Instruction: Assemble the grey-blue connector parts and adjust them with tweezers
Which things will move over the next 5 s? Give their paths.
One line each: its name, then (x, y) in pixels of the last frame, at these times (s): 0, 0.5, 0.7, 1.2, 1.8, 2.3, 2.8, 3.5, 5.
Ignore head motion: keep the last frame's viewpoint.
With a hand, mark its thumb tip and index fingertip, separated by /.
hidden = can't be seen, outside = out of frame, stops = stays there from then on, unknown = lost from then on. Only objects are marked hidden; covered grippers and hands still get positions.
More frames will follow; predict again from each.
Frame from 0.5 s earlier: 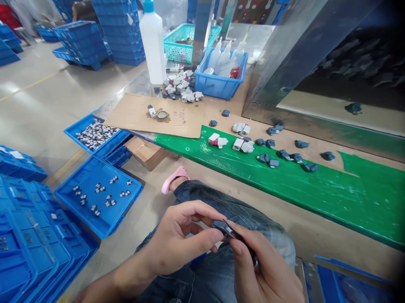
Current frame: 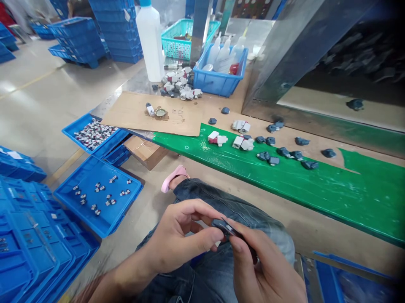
grey-blue connector part: (221, 226) (223, 230) (225, 231) (217, 228) (219, 221) (220, 215) (223, 224) (226, 227) (222, 224)
dark metal tweezers: (243, 241) (243, 240) (242, 238) (229, 228) (235, 234) (245, 221) (246, 237) (247, 241) (251, 236)
left hand: (224, 233)/(226, 222) (227, 238)/(229, 226) (228, 238)/(229, 226) (229, 236)/(229, 212) (226, 219)/(234, 210) (222, 214)/(221, 207) (221, 222)/(228, 213) (223, 226)/(234, 219) (227, 228)/(228, 218)
right hand: (232, 236)/(226, 224) (236, 236)/(226, 229) (237, 236)/(226, 235) (230, 230)/(222, 232) (231, 225)/(225, 227) (241, 228)/(231, 212) (233, 231)/(227, 223) (234, 234)/(226, 227) (239, 237)/(234, 220)

